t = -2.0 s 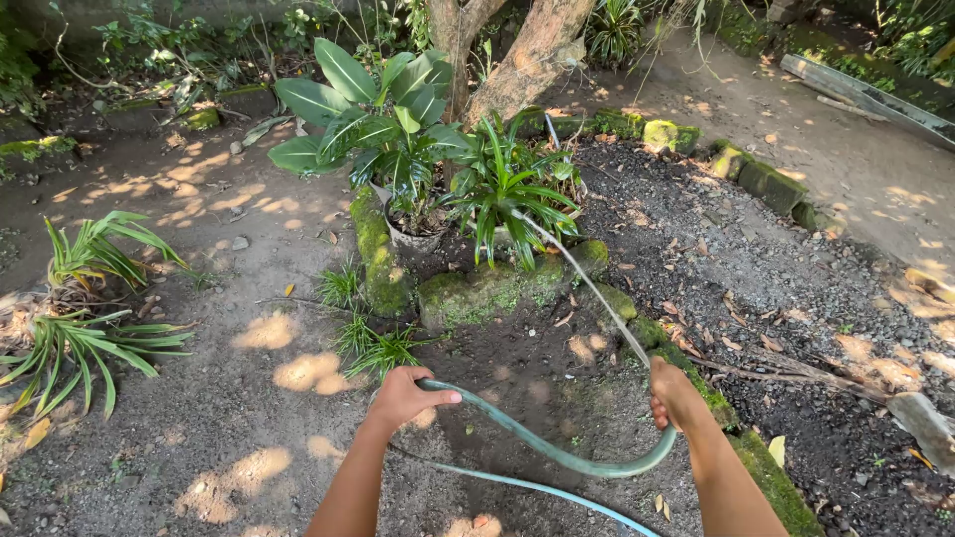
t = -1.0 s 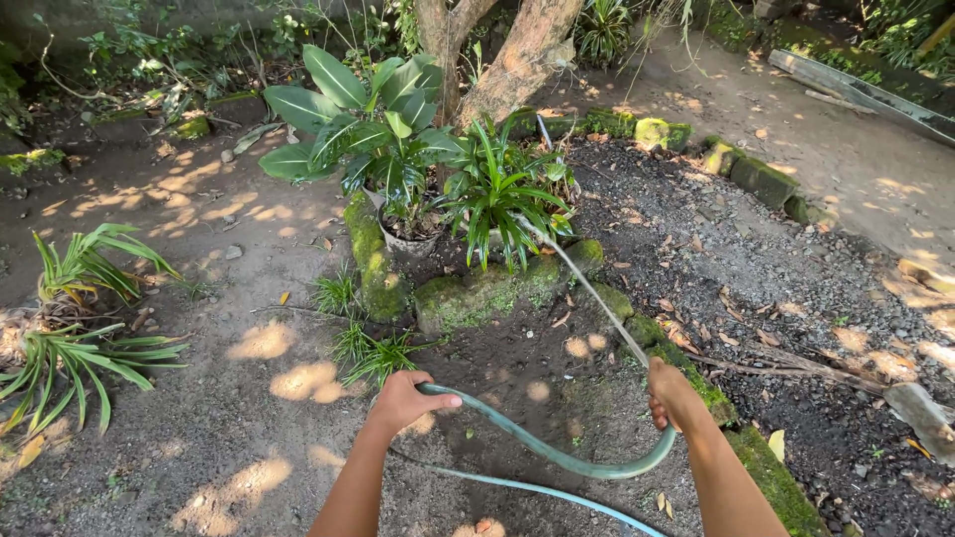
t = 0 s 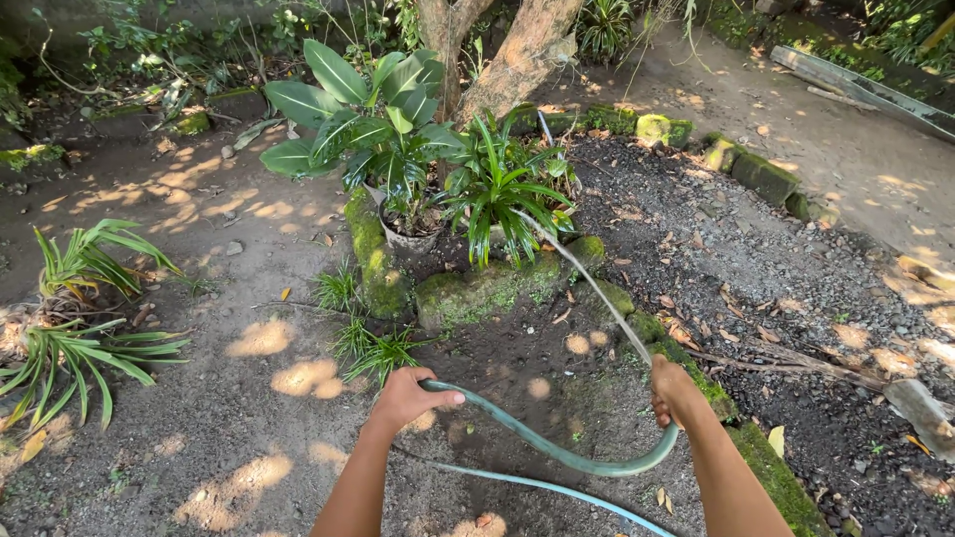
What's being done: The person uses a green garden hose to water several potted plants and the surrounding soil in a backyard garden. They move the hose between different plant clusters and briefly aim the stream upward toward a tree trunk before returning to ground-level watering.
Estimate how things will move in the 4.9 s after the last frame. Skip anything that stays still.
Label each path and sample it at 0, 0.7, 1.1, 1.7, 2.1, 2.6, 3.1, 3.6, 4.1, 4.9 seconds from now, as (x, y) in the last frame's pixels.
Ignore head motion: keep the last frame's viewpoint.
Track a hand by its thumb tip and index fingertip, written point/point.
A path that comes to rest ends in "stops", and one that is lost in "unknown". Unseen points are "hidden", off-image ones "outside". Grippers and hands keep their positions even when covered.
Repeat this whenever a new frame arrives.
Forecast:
green garden hose: (555, 452) (554, 452) (554, 454) (554, 453) (554, 452) (554, 450) (556, 450) (558, 450) (597, 412) (804, 77)
left hand: (464, 401)/(440, 401) (464, 404)/(438, 402) (463, 405)/(437, 402) (463, 403)/(438, 401) (465, 404)/(440, 401) (466, 401)/(441, 399) (467, 400)/(441, 400) (471, 398)/(444, 400) (510, 344)/(466, 341) outside/(554, 41)
right hand: (661, 361)/(649, 391) (657, 363)/(646, 391) (654, 362)/(645, 388) (657, 364)/(646, 393) (660, 359)/(648, 388) (660, 362)/(649, 390) (661, 362)/(651, 389) (672, 364)/(658, 392) (730, 337)/(705, 373) outside

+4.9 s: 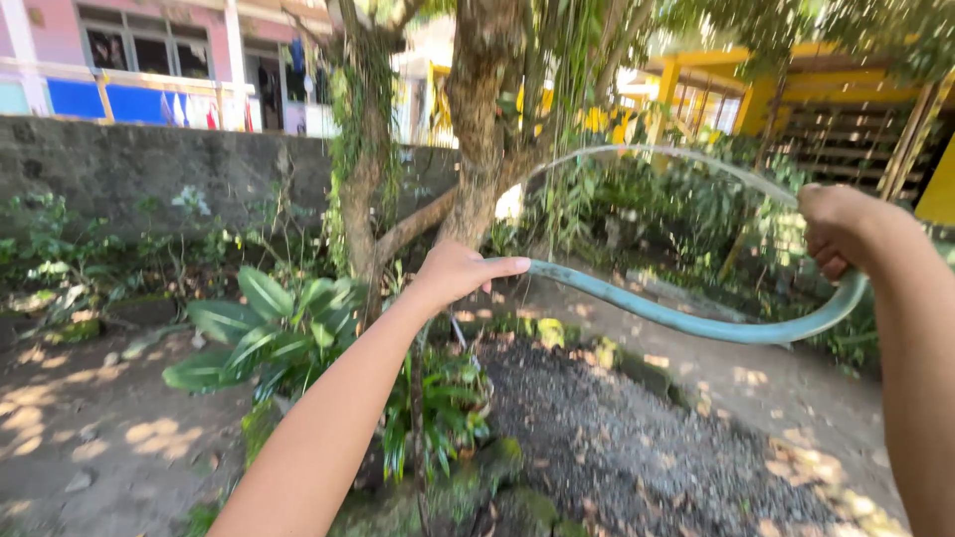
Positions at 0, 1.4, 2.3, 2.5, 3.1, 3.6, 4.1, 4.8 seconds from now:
green garden hose: (679, 321) (724, 141) (715, 160) (710, 158) (707, 160) (711, 163) (715, 163) (701, 162)
left hand: (526, 261)/(484, 293) (547, 78)/(499, 125) (573, 94)/(525, 132) (572, 101)/(523, 137) (568, 100)/(521, 140) (572, 101)/(524, 139) (572, 103)/(521, 143) (557, 105)/(509, 143)
right hand: (811, 199)/(798, 215) outside (870, 19)/(849, 50) (865, 25)/(840, 51) (863, 32)/(837, 50) (866, 46)/(841, 61) (875, 16)/(855, 44) (866, 8)/(841, 39)

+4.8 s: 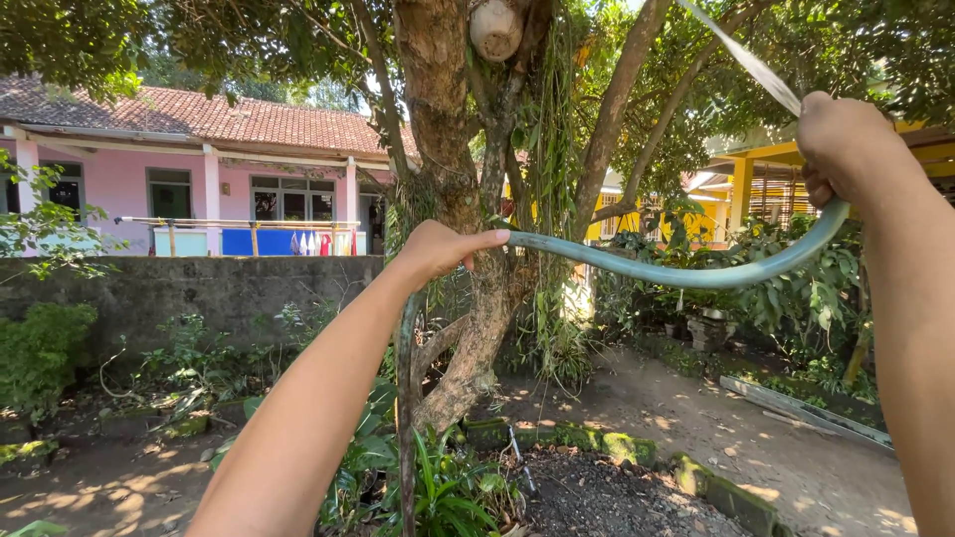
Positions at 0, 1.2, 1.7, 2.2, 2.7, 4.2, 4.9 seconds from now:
green garden hose: (667, 276) (665, 266) (663, 267) (654, 265) (647, 263) (647, 277) (650, 286)
right hand: (822, 114)/(806, 144) (826, 110)/(818, 131) (821, 103)/(804, 140) (809, 104)/(792, 137) (797, 99)/(784, 135) (789, 128)/(786, 158) (778, 155)/(773, 178)

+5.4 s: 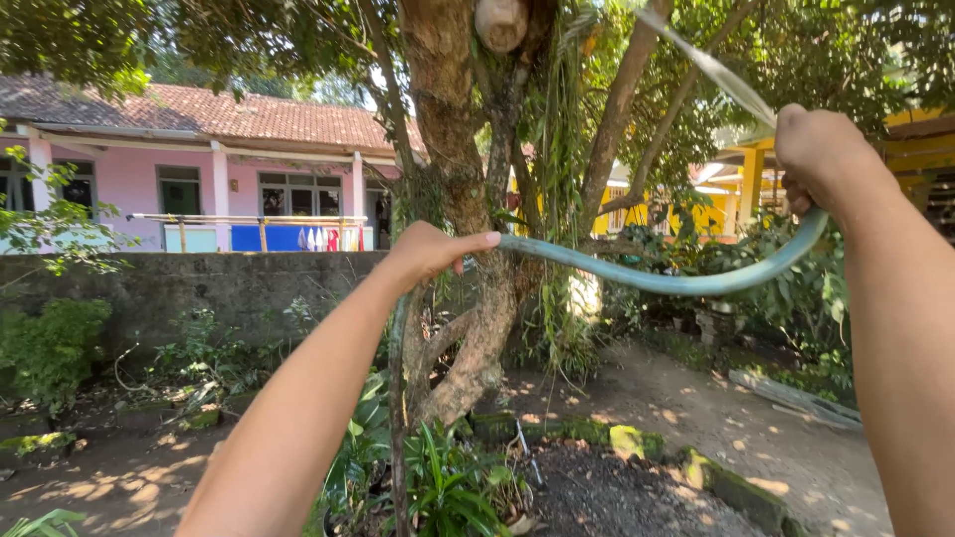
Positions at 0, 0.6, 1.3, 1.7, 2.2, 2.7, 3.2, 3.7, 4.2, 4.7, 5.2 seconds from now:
green garden hose: (654, 282) (642, 279) (643, 282) (618, 356) outside outside outside outside outside outside outside
left hand: (498, 235)/(459, 270) (489, 230)/(450, 268) (487, 235)/(448, 274) (477, 301)/(435, 330) (461, 474)/(417, 491) outside outside outside outside outside outside
right hand: (788, 121)/(780, 167) (796, 134)/(776, 167) (800, 140)/(783, 166) (771, 232)/(768, 241) (734, 448)/(717, 511) outside outside outside outside outside outside

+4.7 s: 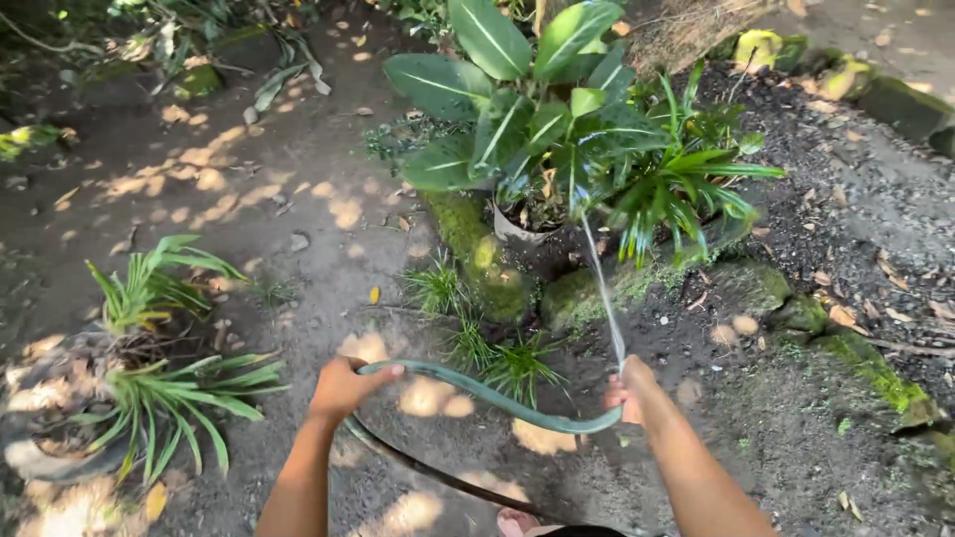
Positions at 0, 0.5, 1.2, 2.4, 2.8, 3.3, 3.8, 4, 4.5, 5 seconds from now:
green garden hose: (500, 400) (434, 339) (404, 337) (316, 323) (326, 355) (324, 372) (330, 382) (325, 387) (318, 391) (322, 380)
left hand: (395, 369)/(374, 384) (330, 289)/(309, 306) (314, 278)/(294, 291) (268, 248)/(233, 241) (292, 281)/(264, 266) (296, 296)/(266, 283) (297, 304)/(267, 290) stops
right hand: (632, 361)/(612, 375) (581, 332)/(556, 342) (555, 356)/(530, 361) (462, 359)/(437, 366) (485, 359)/(462, 378) (480, 377)/(454, 391) (496, 409)/(469, 417) (480, 412)/(452, 425) (471, 408)/(443, 420) (468, 387)/(442, 401)

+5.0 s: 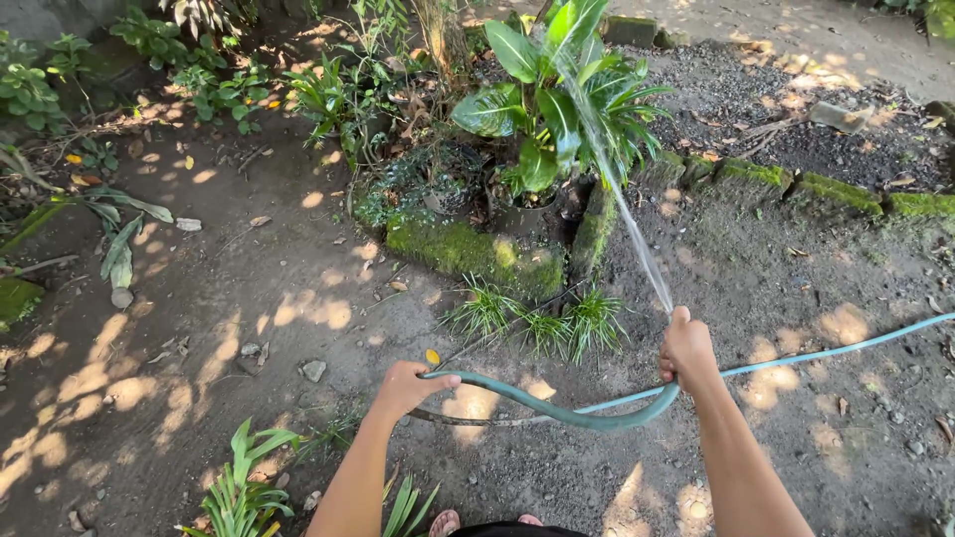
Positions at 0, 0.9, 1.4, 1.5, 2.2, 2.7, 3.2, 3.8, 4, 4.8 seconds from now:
left hand: (456, 376)/(418, 392) (461, 374)/(422, 388) (463, 375)/(425, 389) (465, 377)/(426, 386) (468, 372)/(437, 381) (471, 368)/(430, 379) (471, 367)/(427, 377) stops
right hand: (676, 317)/(665, 341) (693, 332)/(675, 352) (670, 347)/(657, 370) (672, 345)/(657, 369) (679, 328)/(664, 352) (678, 327)/(663, 352) (677, 334)/(662, 356) (677, 336)/(661, 359) stops

